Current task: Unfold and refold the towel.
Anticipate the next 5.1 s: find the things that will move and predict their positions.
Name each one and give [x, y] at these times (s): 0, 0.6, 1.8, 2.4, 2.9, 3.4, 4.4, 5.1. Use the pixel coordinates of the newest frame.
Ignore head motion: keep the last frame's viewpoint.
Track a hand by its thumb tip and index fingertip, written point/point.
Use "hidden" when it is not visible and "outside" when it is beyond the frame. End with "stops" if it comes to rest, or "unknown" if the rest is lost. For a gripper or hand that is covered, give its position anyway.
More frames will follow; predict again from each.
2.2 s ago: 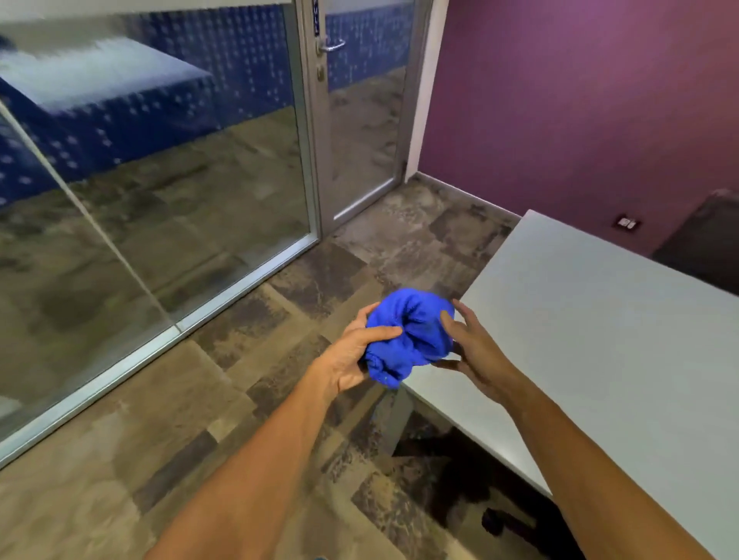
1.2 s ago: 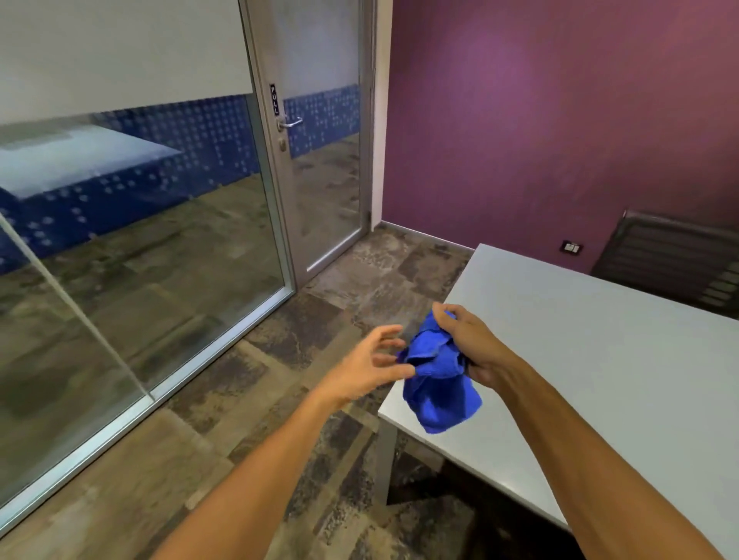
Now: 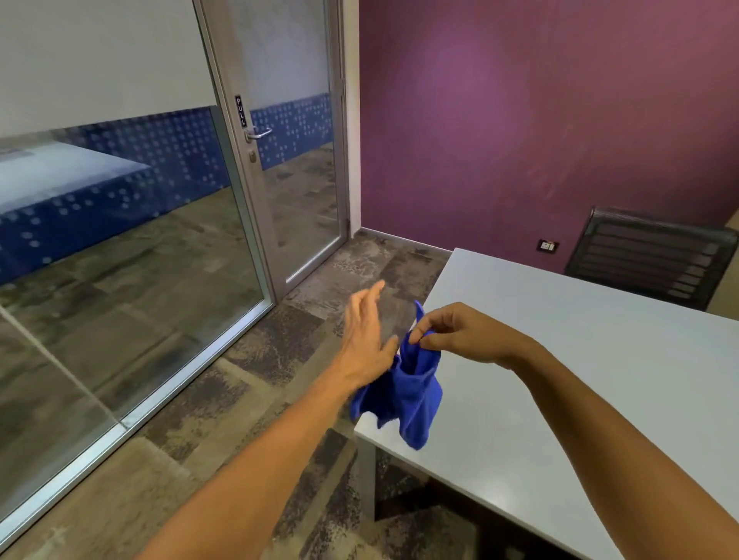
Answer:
blue towel: [404, 390] [431, 373] [448, 305] [444, 336] [436, 324] [460, 360] [434, 314] [419, 423]
left hand: [397, 335]/[388, 283] [465, 285]/[446, 298] [310, 217]/[316, 207] [360, 223]/[355, 218] [369, 216]/[374, 211] [455, 264]/[455, 246] [366, 218]/[377, 215] [369, 332]/[397, 370]
right hand: [419, 339]/[408, 342] [455, 325]/[447, 312] [579, 287]/[563, 285] [545, 263]/[537, 256] [541, 259]/[526, 252] [464, 258]/[459, 254] [511, 247]/[518, 234] [474, 322]/[435, 371]

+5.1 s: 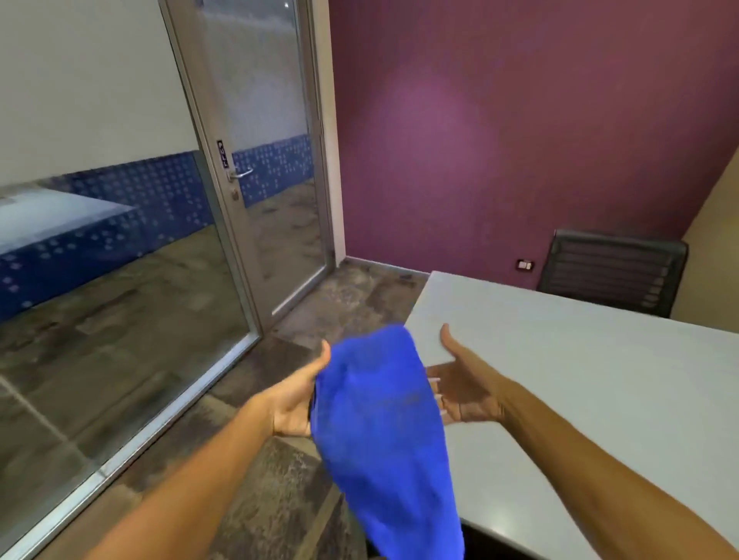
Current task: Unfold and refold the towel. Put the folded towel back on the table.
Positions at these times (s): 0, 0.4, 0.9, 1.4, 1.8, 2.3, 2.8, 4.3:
blue towel: [387, 436] [372, 396] [367, 402] [405, 321] [429, 296] [398, 301] [401, 303] [478, 283]
left hand: [336, 352]/[365, 387] [330, 373]/[348, 383] [337, 367]/[334, 353] [362, 305]/[365, 276] [389, 256]/[394, 258] [375, 255]/[378, 267] [375, 268]/[367, 268] [461, 273]/[458, 262]
right hand: [433, 335]/[400, 385] [399, 368]/[389, 379] [411, 386]/[415, 337] [456, 292]/[457, 270] [484, 255]/[481, 254] [433, 287]/[431, 293] [444, 274]/[435, 271] [499, 282]/[513, 264]

